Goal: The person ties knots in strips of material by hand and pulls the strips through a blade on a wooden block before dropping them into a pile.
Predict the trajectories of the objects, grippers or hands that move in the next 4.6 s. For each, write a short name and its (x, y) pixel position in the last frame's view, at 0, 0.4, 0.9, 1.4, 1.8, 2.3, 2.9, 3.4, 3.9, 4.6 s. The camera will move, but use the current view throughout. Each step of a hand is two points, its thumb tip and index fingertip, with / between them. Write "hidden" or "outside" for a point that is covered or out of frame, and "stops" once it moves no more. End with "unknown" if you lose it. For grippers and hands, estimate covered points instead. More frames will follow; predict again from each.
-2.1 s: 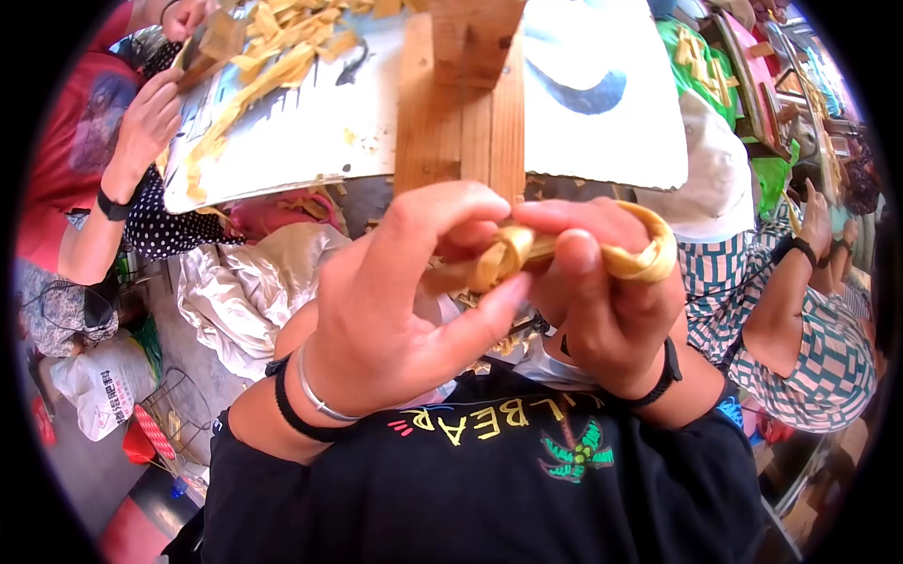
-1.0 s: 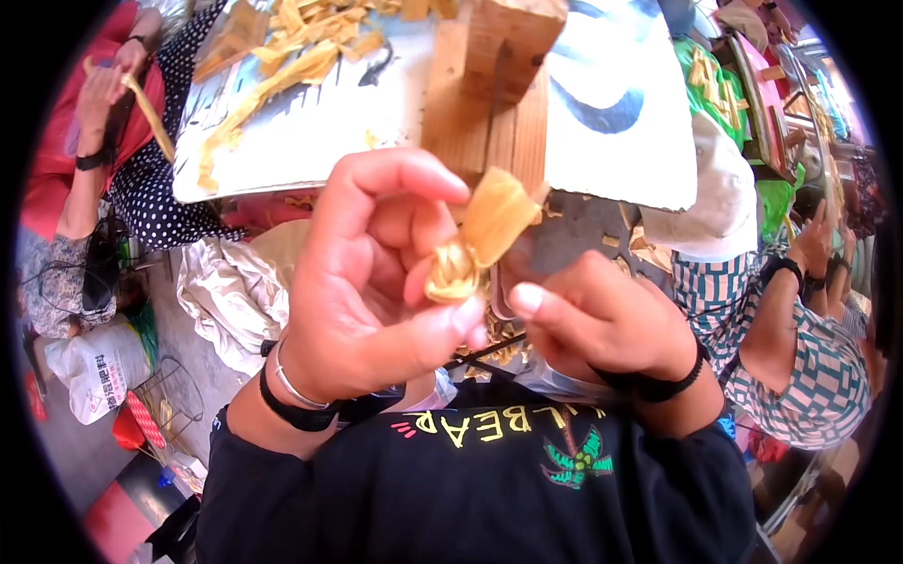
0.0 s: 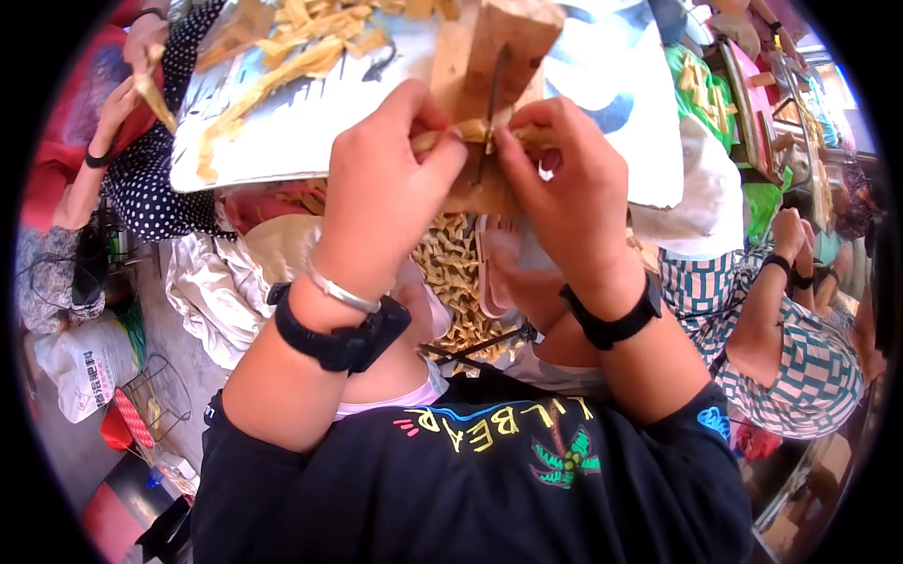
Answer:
long yellow strip: (473, 134) (527, 217) (452, 239) (509, 278) (646, 342) (508, 370) (577, 312) (568, 316) (590, 282) (594, 295)
left hand: (457, 128)/(439, 128) (480, 208)/(493, 155) (225, 232)/(237, 204) (300, 314)/(303, 251) (619, 346)/(605, 287) (570, 328)/(561, 322) (493, 313)/(464, 308) (491, 315)/(499, 259) (526, 267)/(521, 228) (520, 300)/(531, 230)
right hand: (505, 133)/(524, 123) (494, 239)/(489, 182) (808, 220)/(786, 245) (755, 189)/(713, 173) (750, 262)/(713, 313) (497, 403)/(518, 378) (505, 310)/(500, 332) (527, 338)/(503, 311) (549, 259)/(552, 234) (536, 243)/(553, 259)

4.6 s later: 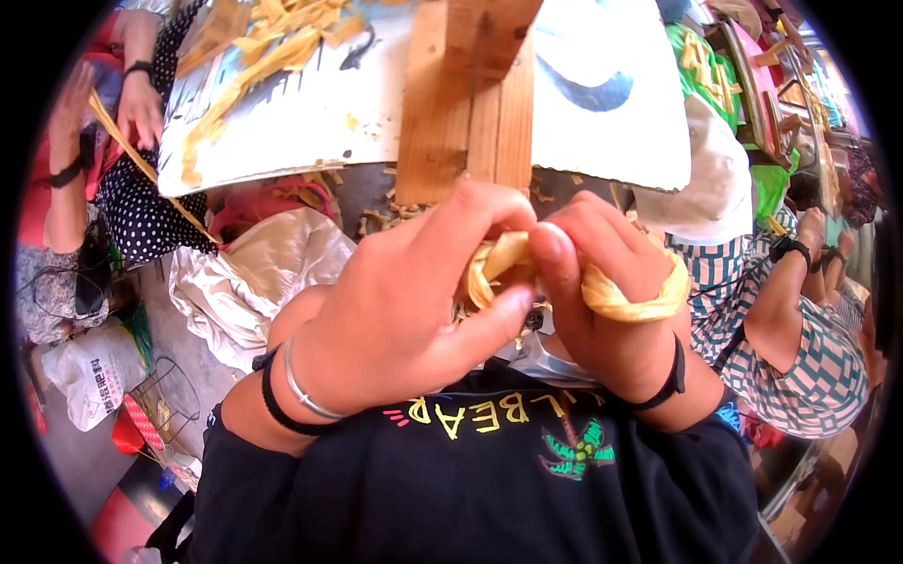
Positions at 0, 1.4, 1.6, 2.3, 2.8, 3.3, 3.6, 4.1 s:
long yellow strip: (593, 289) (496, 248) (469, 215) (456, 146) (534, 254) (480, 384) (531, 260) (552, 253)
left hand: (510, 296)/(518, 217) (452, 306)/(429, 232) (480, 225)/(461, 195) (439, 141)/(424, 142) (465, 240)/(456, 144) (532, 363)/(538, 299) (489, 307)/(476, 258) (470, 271)/(474, 209)
right hand: (524, 232)/(545, 250) (498, 345)/(505, 242) (513, 202)/(523, 165) (493, 140)/(511, 125) (543, 267)/(464, 210) (444, 436)/(417, 411) (488, 284)/(468, 304) (528, 288)/(528, 254)

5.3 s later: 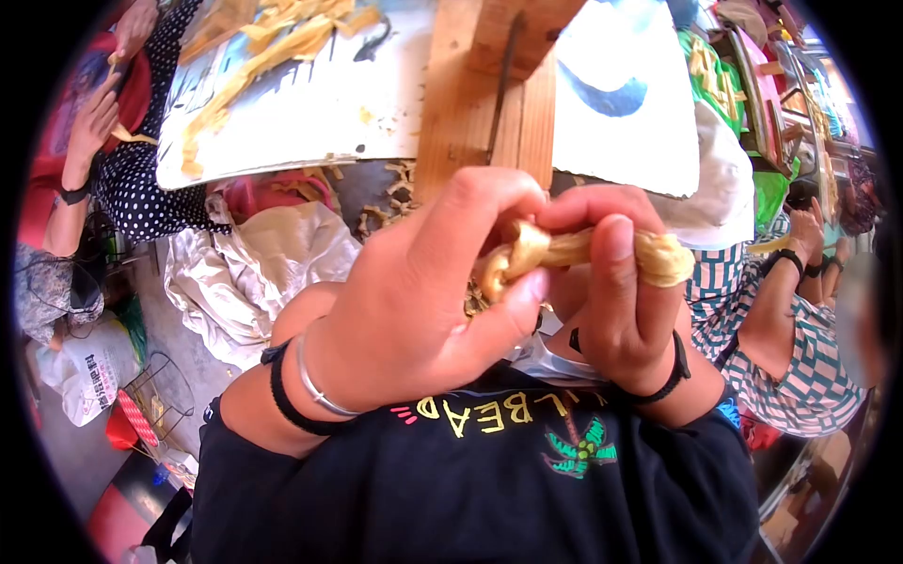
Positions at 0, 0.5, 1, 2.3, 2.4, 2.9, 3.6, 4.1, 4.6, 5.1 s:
long yellow strip: (571, 248) (578, 224) (550, 269) (561, 292) (530, 282) (581, 256) (550, 305) (572, 293) (571, 252) (561, 252)
left hand: (526, 279)/(523, 213) (470, 261)/(469, 237) (535, 309)/(533, 198) (520, 248)/(493, 201) (510, 246)/(490, 190) (529, 294)/(513, 245) (478, 256)/(480, 173) (524, 258)/(507, 241) (529, 276)/(526, 194) (492, 275)/(480, 257)
right hand: (608, 224)/(559, 210) (676, 170)/(637, 210) (511, 284)/(537, 216) (765, 202)/(727, 204) (577, 266)/(565, 225) (528, 281)/(495, 302) (501, 285)/(519, 265) (531, 274)/(562, 236) (602, 214)/(553, 195) (604, 198)/(576, 254)

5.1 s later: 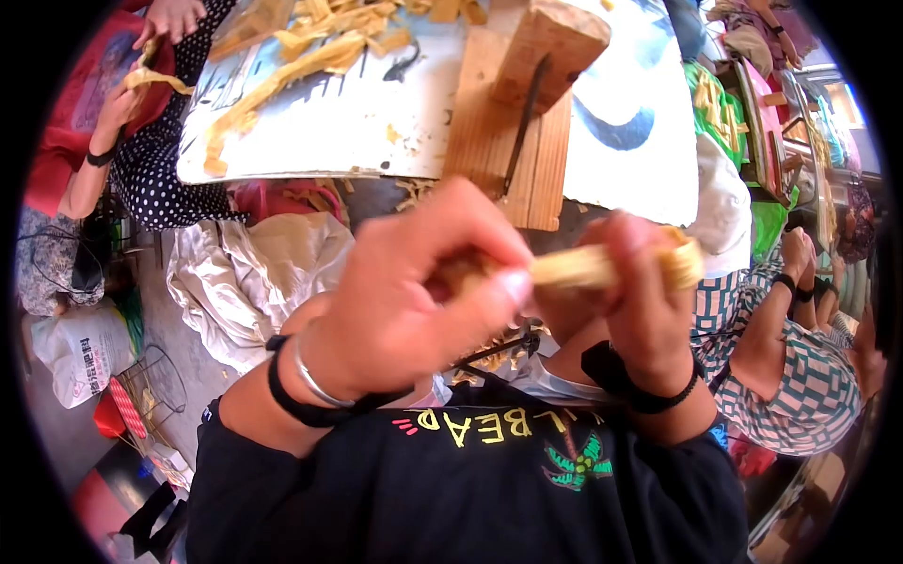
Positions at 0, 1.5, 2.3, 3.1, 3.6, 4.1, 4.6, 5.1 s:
long yellow strip: (571, 268) (473, 128) (437, 248) (603, 267) (606, 279) (600, 273) (577, 266) (582, 278)
left hand: (511, 285)/(501, 268) (452, 128)/(450, 122) (583, 404)/(592, 359) (514, 253)/(514, 228) (522, 292)/(541, 214) (548, 312)/(565, 263) (493, 248)/(484, 275) (528, 296)/(531, 265)
right hand: (610, 222)/(583, 271) (557, 188)/(574, 163) (498, 447)/(479, 411) (542, 254)/(512, 255) (568, 295)/(558, 260) (538, 247)/(563, 236) (570, 262)/(568, 237) (602, 246)/(596, 282)

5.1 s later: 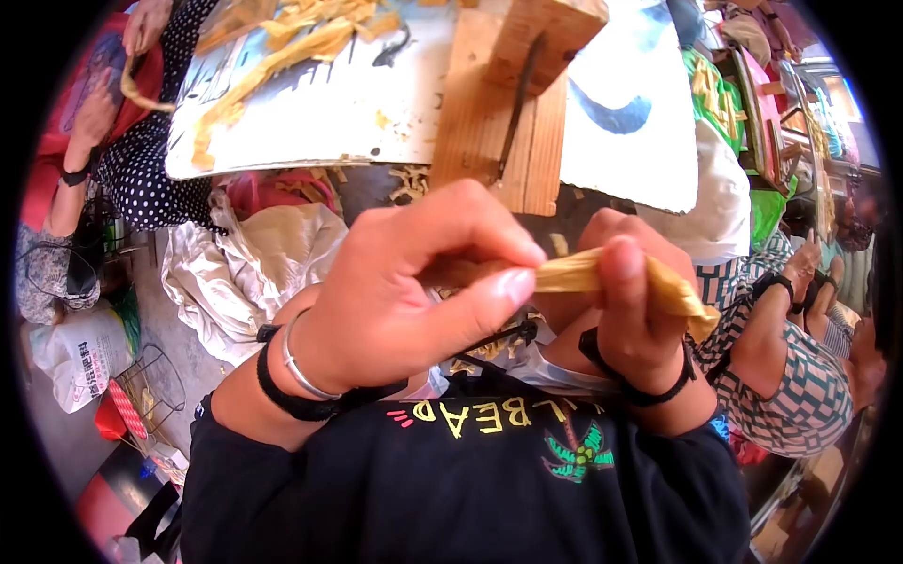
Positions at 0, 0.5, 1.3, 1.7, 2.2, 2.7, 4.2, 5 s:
long yellow strip: (578, 274) (514, 216) (504, 131) (542, 165) (530, 255) (615, 240) (576, 262) (496, 239)
left hand: (521, 293)/(524, 261) (511, 279)/(495, 120) (474, 128)/(466, 120) (491, 159)/(508, 86) (519, 214)/(513, 178) (525, 249)/(505, 227) (451, 240)/(431, 270) (424, 219)/(418, 181)
right hand: (599, 240)/(593, 276) (521, 342)/(553, 302) (535, 125)/(567, 127) (530, 217)/(546, 149) (579, 223)/(562, 206) (566, 226)/(524, 248) (600, 253)/(598, 275) (558, 237)/(546, 285)

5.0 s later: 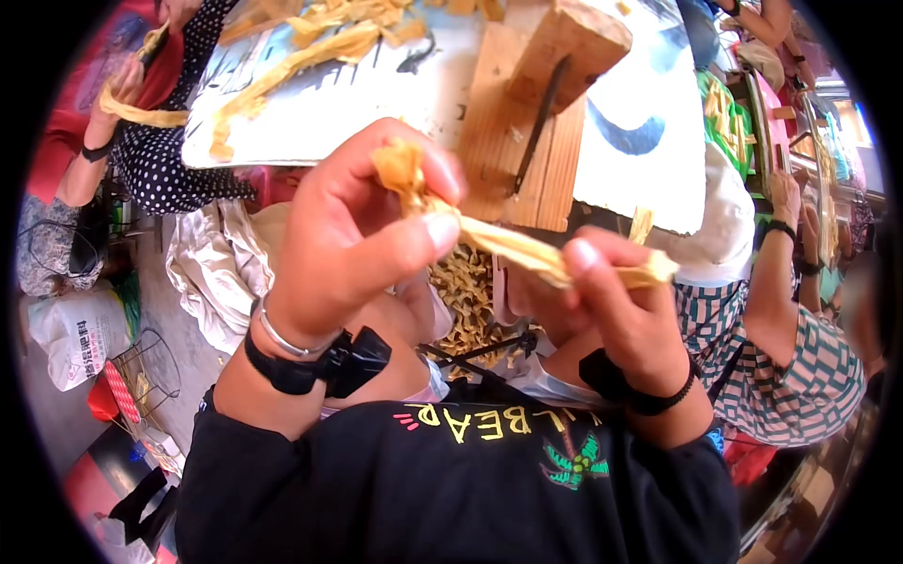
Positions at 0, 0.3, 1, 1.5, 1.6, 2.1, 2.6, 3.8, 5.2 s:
long yellow strip: (515, 245) (567, 281) (511, 134) (618, 255) (586, 240) (512, 327) (635, 302) (617, 311) (599, 269)
left hand: (449, 220)/(446, 184) (518, 316)/(512, 261) (503, 135)/(487, 128) (548, 234)/(549, 172) (526, 215)/(527, 174) (544, 252)/(530, 235) (531, 343)/(522, 344) (519, 310)/(548, 241) (499, 260)/(488, 237)
right hand: (572, 247)/(558, 293) (548, 366)/(544, 286) (556, 145)/(577, 143) (600, 252)/(568, 204) (720, 210)/(670, 198) (507, 403)/(509, 408) (589, 277)/(537, 258) (546, 285)/(576, 253) (658, 243)/(622, 281)

